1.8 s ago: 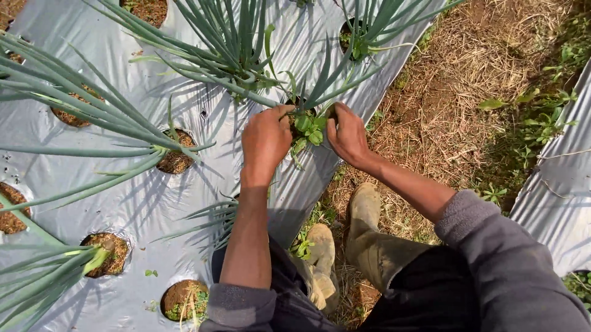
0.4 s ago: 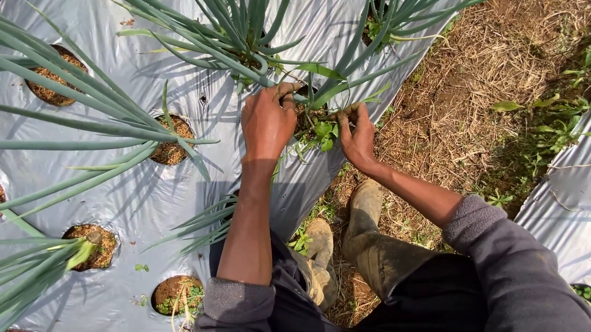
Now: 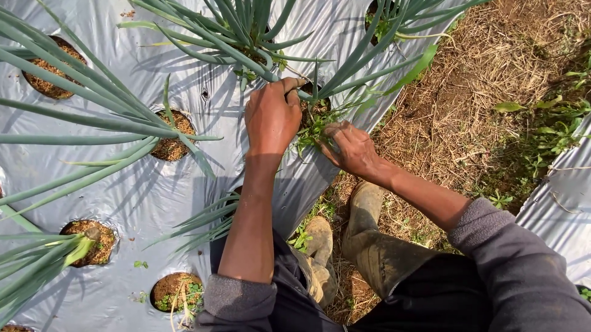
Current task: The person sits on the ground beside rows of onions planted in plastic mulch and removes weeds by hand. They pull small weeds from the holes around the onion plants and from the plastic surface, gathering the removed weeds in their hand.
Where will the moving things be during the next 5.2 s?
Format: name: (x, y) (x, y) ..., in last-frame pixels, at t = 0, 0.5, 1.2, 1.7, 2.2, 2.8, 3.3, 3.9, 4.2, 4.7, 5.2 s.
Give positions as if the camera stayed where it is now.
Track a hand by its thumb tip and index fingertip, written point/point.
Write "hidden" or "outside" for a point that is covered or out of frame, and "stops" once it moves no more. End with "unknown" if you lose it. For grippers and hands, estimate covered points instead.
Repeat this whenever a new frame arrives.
clump of broad-leaf weeds and grass: (321, 131) (338, 136) (335, 112) (333, 119) (336, 124) (335, 126) (335, 127) (343, 128) (348, 129) (337, 123) (336, 126)
left hand: (288, 96)/(303, 84) (289, 97)/(296, 92) (287, 97)/(298, 89) (289, 96)/(302, 84) (289, 97)/(301, 85) (291, 98)/(303, 87) (292, 98)/(302, 88) (318, 128)/(328, 128) (326, 126)/(338, 113) (322, 138)/(327, 116) (321, 129)/(321, 119)
right hand: (321, 139)/(326, 134) (326, 142)/(326, 124) (326, 129)/(328, 127) (321, 128)/(333, 133) (323, 122)/(335, 119) (320, 131)/(336, 120) (323, 124)/(340, 128) (331, 120)/(336, 119) (332, 121)/(343, 129) (332, 125)/(347, 131) (334, 129)/(348, 135)

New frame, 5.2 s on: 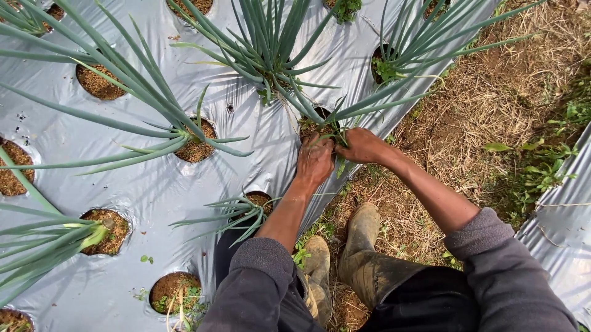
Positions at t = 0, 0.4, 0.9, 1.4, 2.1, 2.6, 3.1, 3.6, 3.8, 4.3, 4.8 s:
left hand: (327, 150)/(327, 142) (330, 143)/(326, 133) (328, 146)/(324, 142) (327, 147)/(336, 135) (324, 145)/(327, 141) (321, 141)/(322, 141) (321, 143)/(323, 142) (327, 144)/(327, 130) (327, 148)/(327, 139) (322, 147)/(325, 147) (318, 143)/(319, 145)
right hand: (339, 149)/(351, 156) (330, 141)/(323, 143) (344, 143)/(334, 143) (349, 139)/(330, 143) (348, 137)/(327, 133) (343, 140)/(340, 138) (348, 139)/(331, 131) (341, 137)/(340, 135) (341, 140)/(335, 134) (344, 143)/(340, 137) (342, 144)/(341, 146)

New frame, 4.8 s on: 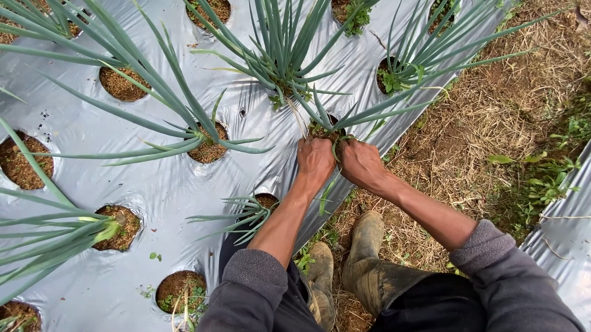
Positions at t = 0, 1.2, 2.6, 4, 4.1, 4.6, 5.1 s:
clump of broad-leaf weeds and grass: (343, 148) (345, 145) (354, 186) stops
left hand: (324, 150)/(325, 152) (327, 142)/(329, 147) (301, 142)/(302, 145) (323, 173)/(324, 171) (322, 174)/(323, 170) (288, 101)/(301, 82) (274, 101)/(281, 71)
right hand: (347, 150)/(347, 153) (346, 137)/(350, 141) (388, 195)/(391, 185) (354, 169)/(367, 166) (359, 173)/(369, 171) (312, 119)/(332, 83) (303, 94)/(299, 95)

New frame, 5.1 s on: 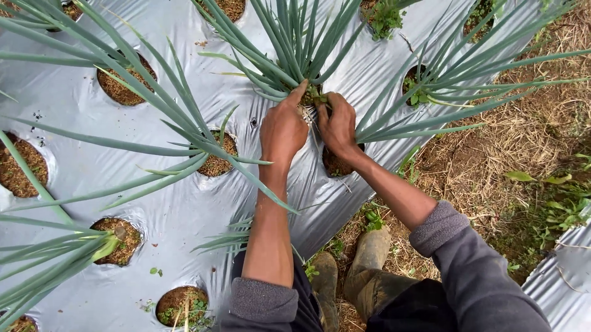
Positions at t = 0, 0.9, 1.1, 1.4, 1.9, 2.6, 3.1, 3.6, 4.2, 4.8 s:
bunch of small weeds with a yellowed leaf: (316, 97) (330, 103) (360, 82) (317, 96) (324, 99) (314, 102) (343, 75) (317, 105) (298, 102) (281, 99)
left hand: (293, 117)/(303, 83) (291, 112)/(303, 82) (290, 111)/(302, 84) (289, 107)/(304, 83) (282, 94)/(290, 84) (277, 88)/(284, 78) (276, 90)/(284, 80) (295, 92)/(292, 73) (369, 124)/(369, 99) (370, 124)/(373, 109)
right hand: (323, 104)/(319, 104) (326, 105)/(323, 107) (353, 82)/(349, 83) (315, 98)/(316, 84) (324, 100)/(324, 84) (305, 97)/(309, 93) (350, 64)/(345, 85) (318, 107)/(313, 111) (313, 111)/(305, 110) (297, 106)/(284, 100)

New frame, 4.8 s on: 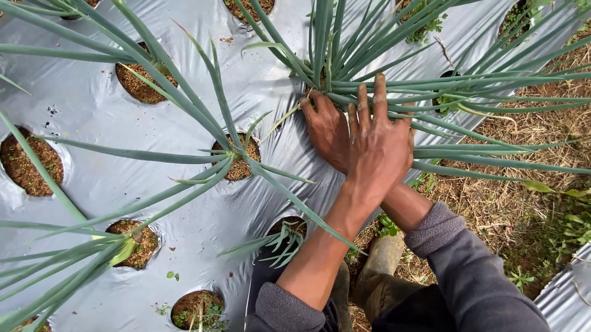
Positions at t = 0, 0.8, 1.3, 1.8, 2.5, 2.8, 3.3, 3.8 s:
bunch of small weeds with a yellowed leaf: (305, 101) hidden hidden hidden (339, 46) (364, 62) outside (337, 55)
left hand: (408, 137)/(412, 122) (212, 98)/(199, 84) (298, 66)/(278, 42) (403, 109)/(350, 45) (424, 127)/(390, 80) (408, 110)/(339, 54) (394, 138)/(392, 94) (380, 149)/(388, 107)
right hand: (321, 109)/(307, 102) (415, 83)/(410, 83) (362, 38)/(350, 37) (374, 60)/(363, 62) (359, 57)/(332, 52) (373, 62)/(354, 68) (453, 3)/outside (340, 75)/(342, 61)

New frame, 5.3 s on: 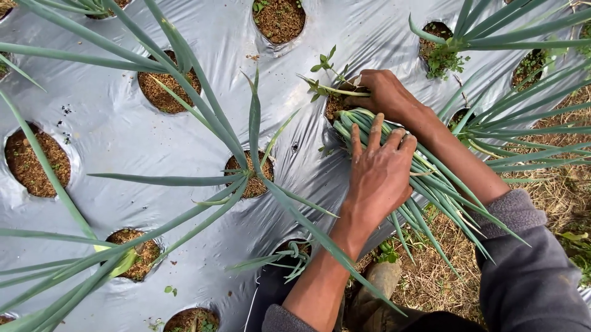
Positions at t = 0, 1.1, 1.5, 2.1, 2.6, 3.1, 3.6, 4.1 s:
bunch of small weeds with a yellowed leaf: (342, 88) (345, 91) (362, 78) (365, 64) (345, 75) (331, 77) (436, 26) (479, 267)
left hand: (397, 182)/(409, 142) (395, 182)/(410, 144) (399, 182)/(412, 142) (397, 184)/(412, 144) (396, 183)/(412, 145) (392, 168)/(407, 151) (405, 163)/(413, 119) (353, 190)/(327, 150)
right hand: (350, 100)/(355, 94) (348, 102)/(348, 100) (360, 95)/(365, 99) (358, 93)/(368, 99) (345, 98)/(357, 99) (329, 110)/(344, 106) (423, 36)/(434, 65) (475, 280)/(478, 280)

